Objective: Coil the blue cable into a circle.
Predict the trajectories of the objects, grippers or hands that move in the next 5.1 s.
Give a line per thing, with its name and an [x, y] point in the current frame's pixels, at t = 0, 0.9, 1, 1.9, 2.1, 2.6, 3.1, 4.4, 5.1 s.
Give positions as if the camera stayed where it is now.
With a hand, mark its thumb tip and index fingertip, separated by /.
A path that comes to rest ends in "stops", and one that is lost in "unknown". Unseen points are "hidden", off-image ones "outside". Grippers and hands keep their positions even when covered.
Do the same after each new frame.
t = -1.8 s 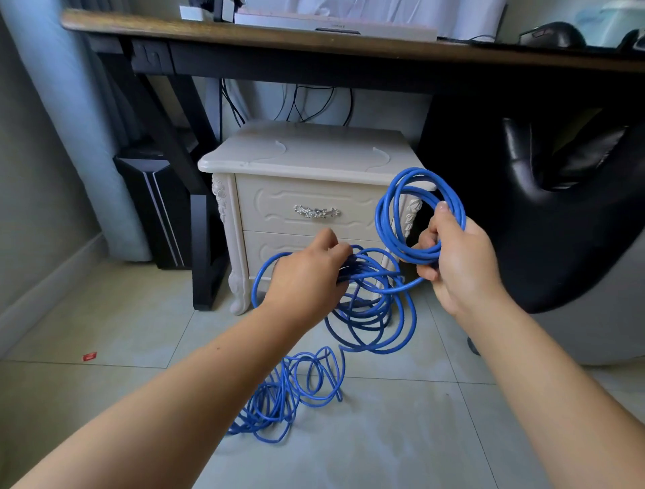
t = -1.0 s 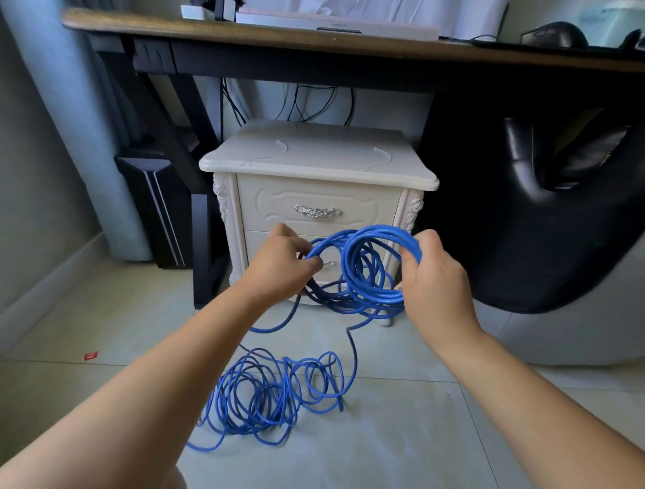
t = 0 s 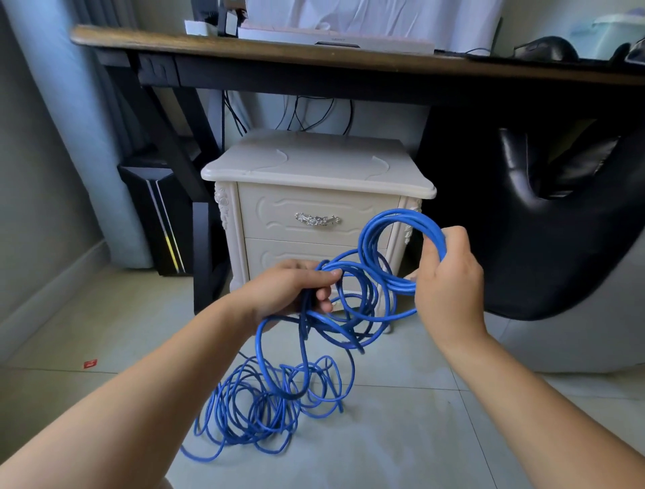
blue cable: [365, 282] [337, 294] [334, 294] [347, 292] [336, 297] [346, 306] [331, 310] [328, 292] [340, 319]
left hand: [341, 275]/[326, 289] [331, 273]/[361, 268] [333, 278]/[362, 268] [340, 269]/[325, 255] [322, 261]/[334, 275] [357, 287]/[363, 293] [359, 269]/[366, 282] [321, 228]/[319, 247] [353, 254]/[336, 274]
right hand: [431, 238]/[429, 253] [378, 288]/[388, 286] [377, 300]/[384, 292] [393, 272]/[389, 262] [391, 269]/[389, 262] [410, 249]/[411, 244] [371, 275]/[371, 268] [337, 272]/[338, 257] [339, 263]/[352, 267]

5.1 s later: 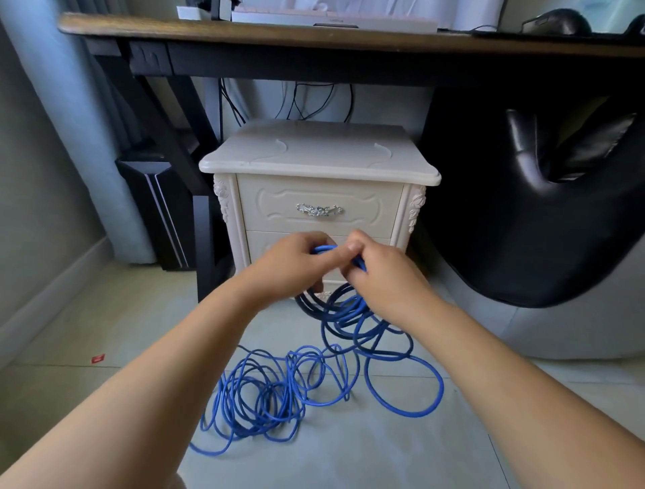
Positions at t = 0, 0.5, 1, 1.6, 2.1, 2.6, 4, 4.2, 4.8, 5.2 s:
blue cable: [343, 311] [336, 290] [349, 285] [361, 270] [371, 260] [406, 241] [343, 315] [342, 314] [339, 304] [350, 299]
left hand: [355, 244]/[338, 265] [328, 205]/[312, 243] [326, 198]/[329, 238] [330, 249]/[329, 255] [394, 285]/[377, 278] [339, 241]/[343, 238] [332, 250]/[324, 264] [334, 244]/[335, 263] [322, 232]/[324, 249] [338, 243]/[350, 249]
right hand: [340, 254]/[354, 257] [368, 249]/[351, 260] [359, 230]/[349, 235] [387, 220]/[378, 230] [398, 218]/[391, 233] [435, 211]/[429, 217] [341, 259]/[332, 256] [361, 238]/[343, 261] [344, 270]/[343, 273] [369, 226]/[363, 263]

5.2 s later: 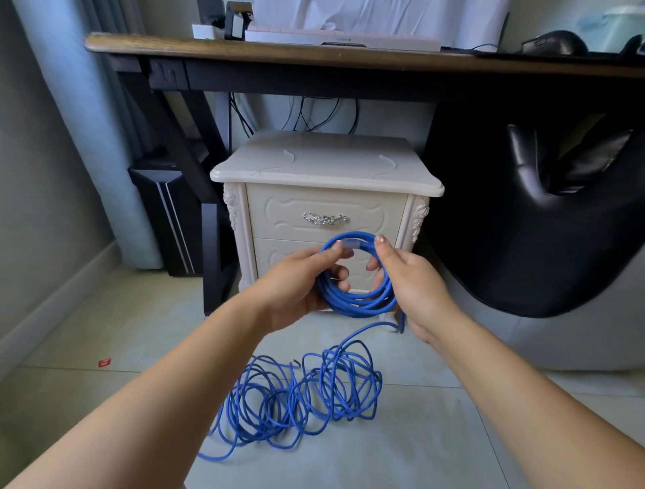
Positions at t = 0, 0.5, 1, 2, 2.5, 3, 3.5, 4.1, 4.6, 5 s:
blue cable: [357, 305] [350, 341] [337, 304] [349, 328] [333, 329] [345, 298] [348, 327] [339, 298] [339, 300] [346, 298]
left hand: [347, 252]/[357, 258] [379, 253]/[358, 290] [318, 216]/[305, 249] [348, 241]/[343, 274] [340, 238]/[321, 271] [312, 215]/[325, 254] [368, 256]/[347, 277] [313, 215]/[312, 244] [325, 215]/[329, 244] [324, 219]/[326, 250]
right hand: [376, 236]/[370, 271] [346, 271]/[354, 291] [356, 277]/[347, 283] [347, 246]/[346, 256] [327, 266]/[325, 243] [345, 255]/[351, 267] [352, 273]/[344, 281] [348, 297]/[339, 273] [341, 279]/[345, 266] [357, 257]/[358, 255]

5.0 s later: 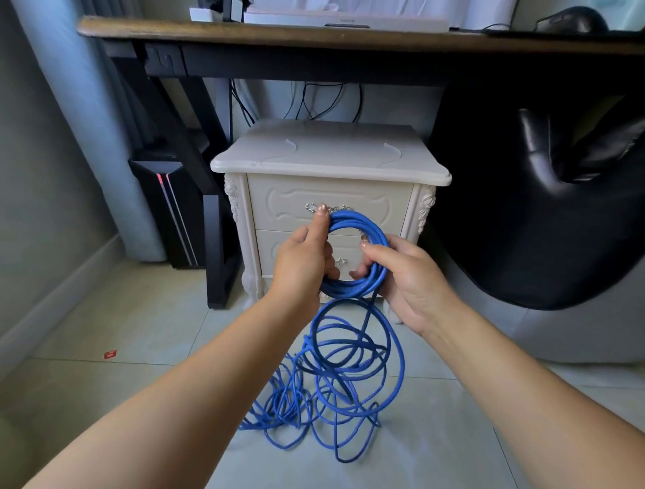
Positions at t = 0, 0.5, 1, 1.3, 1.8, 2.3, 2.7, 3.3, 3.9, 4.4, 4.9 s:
blue cable: [351, 289] [361, 318] [358, 304] [373, 276] [397, 273] [392, 282] [404, 281] [402, 272] [365, 286] stops
left hand: [327, 207]/[329, 240] [352, 274]/[370, 244] [339, 237]/[344, 236] [388, 316]/[395, 284] [351, 289]/[351, 276] [341, 281]/[349, 271] [380, 280]/[365, 305] [370, 287]/[388, 271] [362, 276]/[375, 244] [341, 292]/[373, 234] [364, 242]/[353, 217]
right hand: [361, 247]/[362, 245] [358, 265]/[349, 212] [353, 264]/[355, 268] [385, 229]/[387, 251] [419, 242]/[413, 245] [414, 264]/[407, 267] [422, 257]/[416, 266] [432, 245]/[423, 251] [386, 284]/[375, 283] [394, 279]/[389, 279] [400, 273]/[393, 272]

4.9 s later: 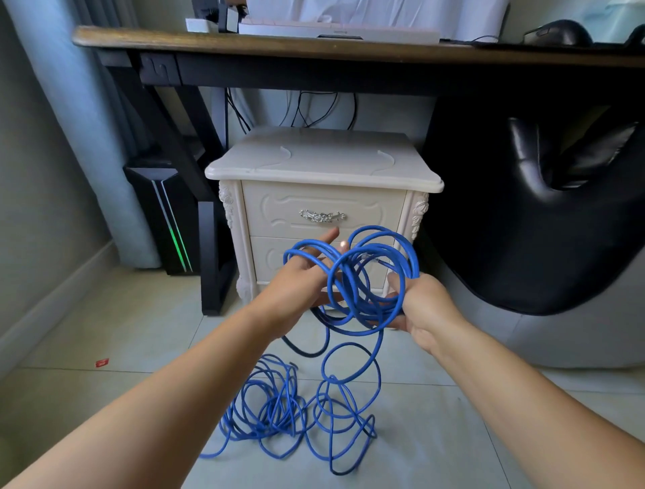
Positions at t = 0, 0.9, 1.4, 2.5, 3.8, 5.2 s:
blue cable: [361, 297] [332, 332] [343, 305] [338, 317] [341, 313] [336, 328]
left hand: [355, 251]/[345, 225] [317, 292]/[329, 292] [322, 256]/[326, 252] [338, 243]/[332, 267] [327, 238]/[332, 255] [335, 267]/[345, 262]
right hand: [392, 281]/[385, 280] [321, 306]/[326, 266] [377, 290]/[371, 284] [337, 257]/[344, 240] [352, 235]/[364, 254] [347, 277]/[351, 267]

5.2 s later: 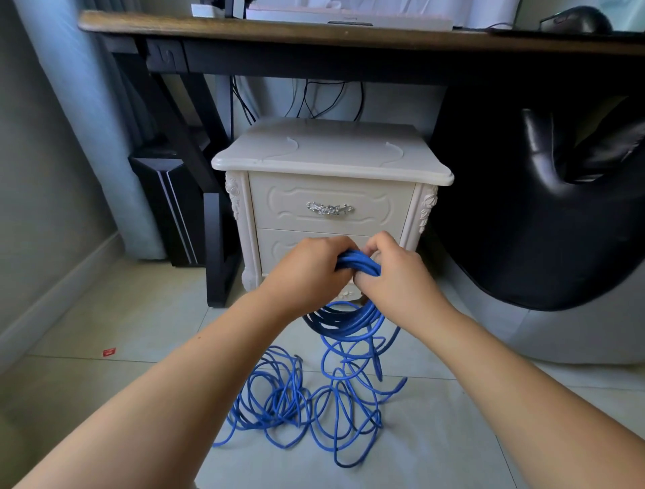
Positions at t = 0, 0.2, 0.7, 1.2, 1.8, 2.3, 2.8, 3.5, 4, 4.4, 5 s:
blue cable: [346, 321] [339, 303] [359, 306] [358, 323] [342, 298] [362, 308] [358, 302] [368, 317] [354, 293] [375, 300] [329, 312]
left hand: [345, 260]/[356, 255] [316, 241]/[330, 240] [345, 255]/[360, 246] [350, 271]/[364, 231] [321, 247]/[330, 237] [362, 262]/[357, 227] [357, 240]/[357, 238] [363, 270]/[371, 224] [328, 243]/[338, 241] [371, 263]/[364, 255] [307, 245]/[319, 240]
right hand: [357, 270]/[362, 260] [341, 283]/[347, 273] [366, 273]/[362, 266] [369, 273]/[357, 261] [333, 277]/[347, 265] [379, 277]/[364, 262] [367, 272]/[362, 262] [385, 269]/[371, 262] [349, 262]/[356, 267] [384, 254]/[386, 255] [327, 272]/[338, 272]

